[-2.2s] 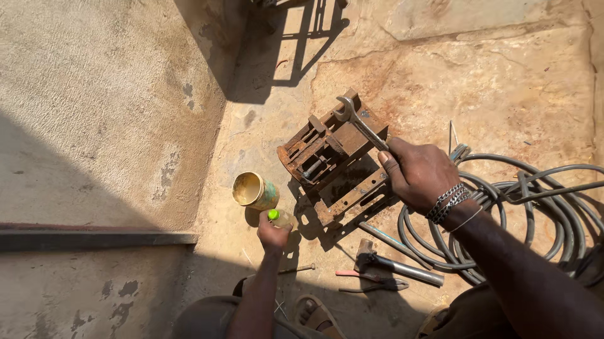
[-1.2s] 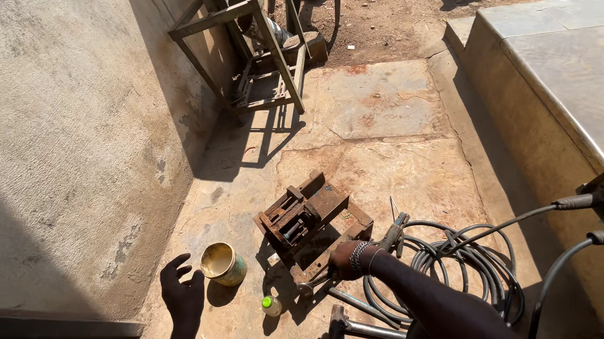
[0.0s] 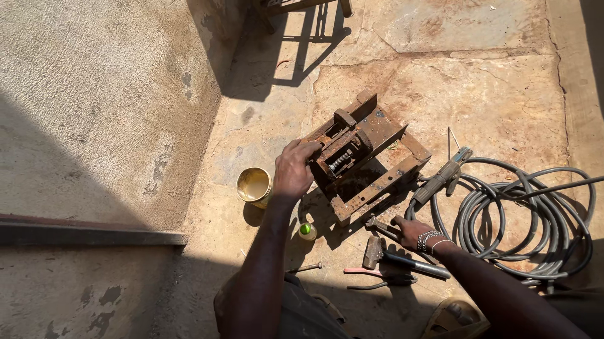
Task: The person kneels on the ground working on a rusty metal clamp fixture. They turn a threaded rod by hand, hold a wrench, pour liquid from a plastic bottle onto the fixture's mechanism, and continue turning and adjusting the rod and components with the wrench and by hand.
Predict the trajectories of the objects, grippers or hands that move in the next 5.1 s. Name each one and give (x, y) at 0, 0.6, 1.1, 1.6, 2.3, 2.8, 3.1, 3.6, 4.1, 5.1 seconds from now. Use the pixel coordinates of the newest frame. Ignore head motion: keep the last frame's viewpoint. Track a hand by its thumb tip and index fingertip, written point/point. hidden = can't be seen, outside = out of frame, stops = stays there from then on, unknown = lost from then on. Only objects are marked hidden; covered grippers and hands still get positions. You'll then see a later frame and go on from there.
steel open-ended wrench: (389, 232) (392, 228) (392, 230) (385, 171) (373, 168) (365, 169) (363, 169) (359, 169) (359, 168) (364, 168)
left hand: (300, 166)/(318, 144) (309, 162)/(322, 145) (312, 164)/(322, 146) (311, 172)/(317, 151) (313, 175)/(314, 153) (308, 181)/(314, 155) (309, 177)/(312, 148) (306, 180)/(306, 150) (304, 180)/(300, 147) (312, 182)/(311, 145)
right hand: (398, 238)/(391, 219) (405, 240)/(398, 216) (404, 233)/(406, 226) (406, 175)/(408, 172) (390, 184)/(400, 182) (385, 180)/(396, 187) (378, 180)/(390, 185) (371, 183)/(386, 187) (375, 182)/(387, 187) (384, 181)/(394, 187)

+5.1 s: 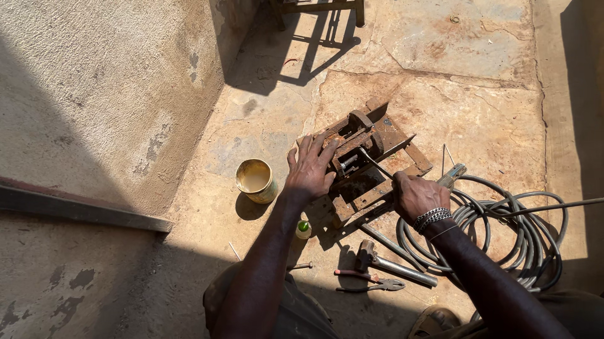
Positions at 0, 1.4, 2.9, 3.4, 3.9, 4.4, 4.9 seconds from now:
steel open-ended wrench: (380, 169) (386, 171) (388, 173) (388, 174) (402, 155) (388, 169) (385, 166)
rusty metal clamp fixture: (363, 167) (370, 159) (376, 158) (373, 157) (364, 154) (365, 154) (363, 147)
left hand: (329, 177)/(335, 140) (377, 158)/(356, 103) (375, 146)/(368, 105) (393, 115)/(370, 110) (389, 113)/(366, 108) (390, 116)/(369, 107) (390, 121)/(377, 108)
right hand: (399, 184)/(407, 191) (403, 187)/(403, 188) (402, 186)/(404, 183) (398, 192)/(404, 184) (483, 122)/(525, 68) (387, 191)/(403, 155) (364, 191)/(381, 155)

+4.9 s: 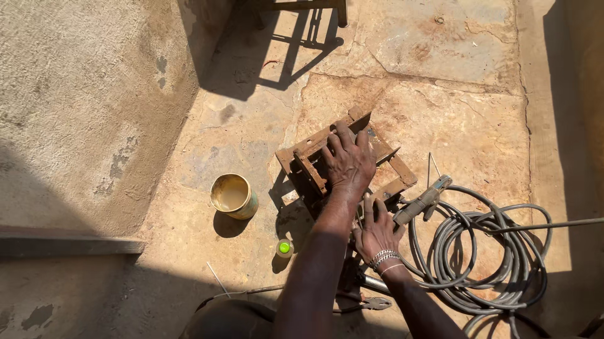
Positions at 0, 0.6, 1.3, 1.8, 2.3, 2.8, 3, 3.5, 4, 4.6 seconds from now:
steel open-ended wrench: (369, 193) (356, 217) (387, 216) (387, 214) (388, 168) (383, 167) (381, 165) (369, 163) (363, 152) (409, 191)
rusty metal clamp fixture: (345, 169) (350, 174) (355, 178) (352, 177) (356, 177) (354, 173) (349, 171) (349, 173) (346, 173) (343, 179)
left hand: (374, 142)/(360, 128) (375, 170)/(359, 130) (358, 177)/(358, 122) (357, 174)/(361, 121) (365, 194)/(363, 137) (355, 167)/(360, 161) (346, 238)/(349, 226) (345, 284)/(336, 268) (305, 251)/(310, 255) (343, 283)/(341, 275)
right hand: (348, 218)/(365, 178) (354, 213)/(362, 205) (372, 209)/(382, 203) (374, 207)/(382, 205) (361, 173)/(368, 151) (360, 172)/(365, 152) (361, 171)/(363, 152) (361, 171)/(362, 152) (352, 157)/(367, 159) (407, 202)/(412, 190)

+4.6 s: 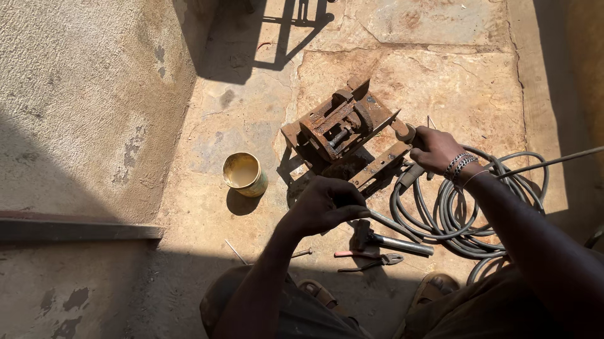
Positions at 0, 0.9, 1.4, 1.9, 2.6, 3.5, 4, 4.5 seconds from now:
steel open-ended wrench: (413, 141) hidden hidden hidden (362, 140) (367, 130) (368, 127) hidden
left hand: (364, 215)/(361, 210) (255, 231)/(258, 226) unknown
right hand: (412, 153)/(415, 143) (427, 231)/(420, 221) (433, 240)/(430, 223) (410, 216)/(413, 214) (379, 135)/(382, 138) (376, 130)/(381, 134) (375, 123)/(382, 129) (367, 111)/(374, 113)

